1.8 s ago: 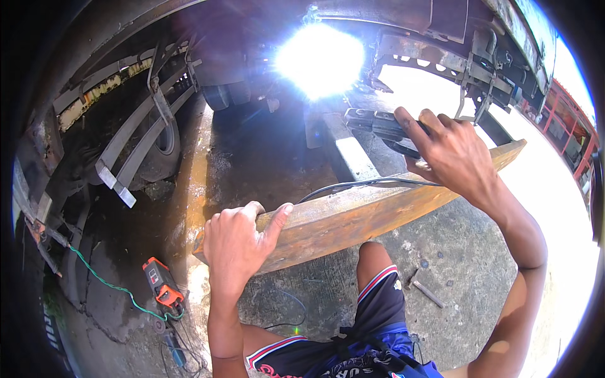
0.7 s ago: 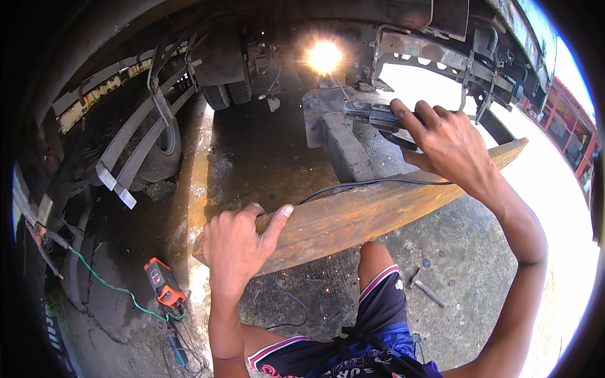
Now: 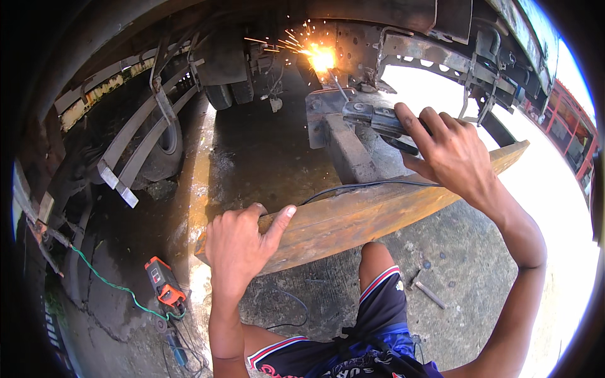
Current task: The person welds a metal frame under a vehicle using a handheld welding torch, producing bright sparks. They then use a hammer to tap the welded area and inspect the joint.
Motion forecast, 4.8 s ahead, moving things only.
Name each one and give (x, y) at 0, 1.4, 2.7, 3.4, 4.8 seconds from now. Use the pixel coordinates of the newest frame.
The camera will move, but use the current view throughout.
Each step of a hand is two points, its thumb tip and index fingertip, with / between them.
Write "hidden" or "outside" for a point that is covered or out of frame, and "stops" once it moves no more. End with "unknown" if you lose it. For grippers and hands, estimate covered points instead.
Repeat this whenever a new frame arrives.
black welding electrode holder with rod: (385, 121) (417, 216) (400, 131) (391, 110) (382, 122)
left hand: (291, 213)/(257, 215) (291, 210)/(251, 192) (282, 211)/(254, 217) (282, 213)/(255, 223) (283, 209)/(254, 223)
right hand: (414, 152)/(401, 102) (426, 215)/(433, 176) (416, 170)/(420, 120) (406, 150)/(408, 98) (404, 161)/(401, 108)

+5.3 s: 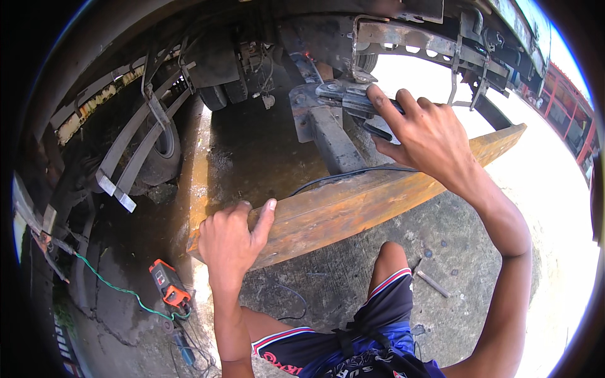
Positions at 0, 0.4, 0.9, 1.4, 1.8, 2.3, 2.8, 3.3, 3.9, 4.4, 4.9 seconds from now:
black welding electrode holder with rod: (357, 99) (355, 97) (354, 97) (355, 96) (355, 96) (354, 96) (353, 96) (344, 117) (361, 124) (350, 172) (364, 166)
right hand: (385, 138)/(376, 86) (383, 134)/(374, 82) (383, 132)/(373, 82) (384, 132)/(374, 81) (384, 132)/(373, 80) (382, 131)/(372, 80) (385, 130)/(372, 81) (383, 140)/(362, 100) (385, 158)/(377, 107) (372, 185)/(358, 138) (392, 183)/(376, 142)

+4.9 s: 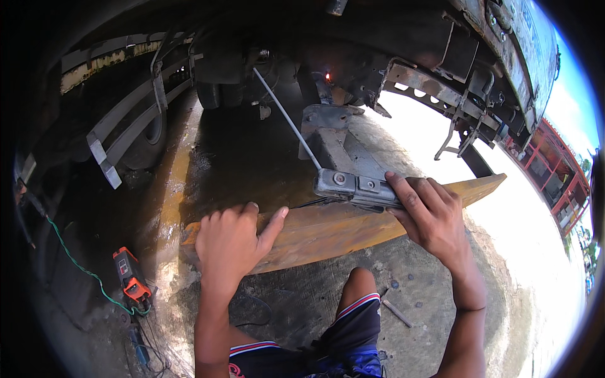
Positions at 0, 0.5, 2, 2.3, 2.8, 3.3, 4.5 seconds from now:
black welding electrode holder with rod: (372, 191) (373, 158) (374, 152) (373, 151) (372, 152) (368, 157) (497, 223)
left hand: (280, 213)/(248, 221) (273, 212)/(244, 214) (266, 213)/(240, 216) (265, 213)/(240, 216) (268, 212)/(241, 216) (262, 210)/(236, 213) (251, 199)/(229, 201)
right hand: (391, 211)/(388, 172) (385, 177)/(388, 149) (383, 173)/(390, 147) (385, 173)/(392, 147) (382, 172)/(390, 150) (380, 178)/(388, 153) (494, 231)/(492, 207)

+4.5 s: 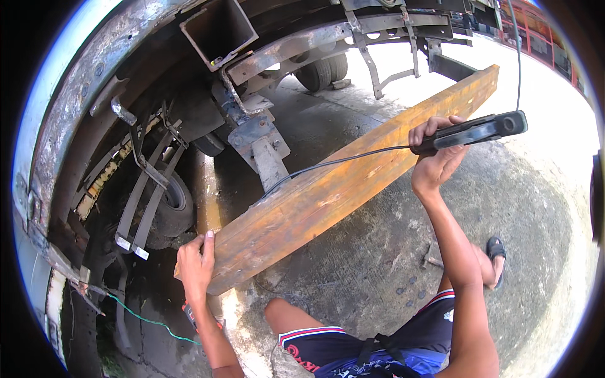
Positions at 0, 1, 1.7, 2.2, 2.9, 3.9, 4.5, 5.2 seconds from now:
black welding electrode holder with rod: (465, 133) (441, 131) (454, 155) (458, 145) (461, 161) (323, 183) (273, 175) (269, 152)
left hand: (207, 232)/(203, 238) (524, 86)/(507, 73) (542, 88)/(533, 84) (534, 94)/(527, 89) (521, 103)/(514, 104) (283, 356)/(271, 330) (240, 238)/(224, 238) (209, 267)/(215, 249)
right hand: (461, 147)/(450, 115) (450, 142)/(429, 121) (454, 173)/(439, 147) (458, 164)/(439, 140) (455, 179)/(442, 146) (365, 190)/(324, 157) (302, 184)/(269, 154) (299, 158)/(271, 137)

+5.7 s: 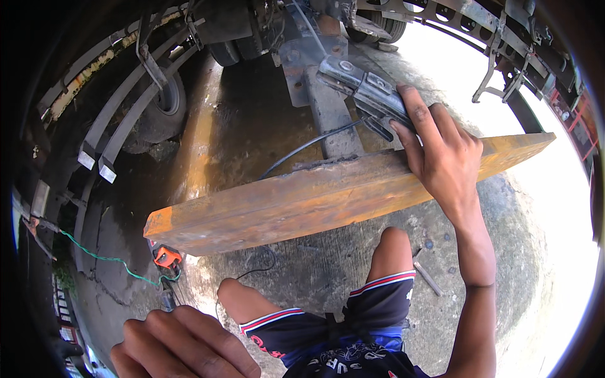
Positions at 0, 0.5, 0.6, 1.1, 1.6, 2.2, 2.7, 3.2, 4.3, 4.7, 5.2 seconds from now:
black welding electrode holder with rod: (377, 96) (372, 93) (372, 91) (371, 84) (369, 83) (369, 83) (368, 82) (367, 81) (371, 91) (376, 81) (373, 77)
left hand: outside (321, 145)/(310, 145) (334, 103)/(320, 125) (376, 88)/(364, 115) (374, 86)/(364, 116) (372, 87)/(366, 115) (372, 86)/(361, 115) (368, 83)/(360, 114) (374, 96)/(360, 123) (377, 87)/(364, 114) (374, 80)/(363, 118)
right hand: (393, 125)/(396, 87) (392, 122)/(400, 86) (389, 121)/(398, 84) (391, 116)/(397, 78) (388, 117)/(395, 80) (389, 118)/(394, 80) (389, 116)/(394, 80) (387, 114)/(394, 78) (390, 124)/(396, 83) (395, 114)/(401, 77) (395, 108)/(399, 74)

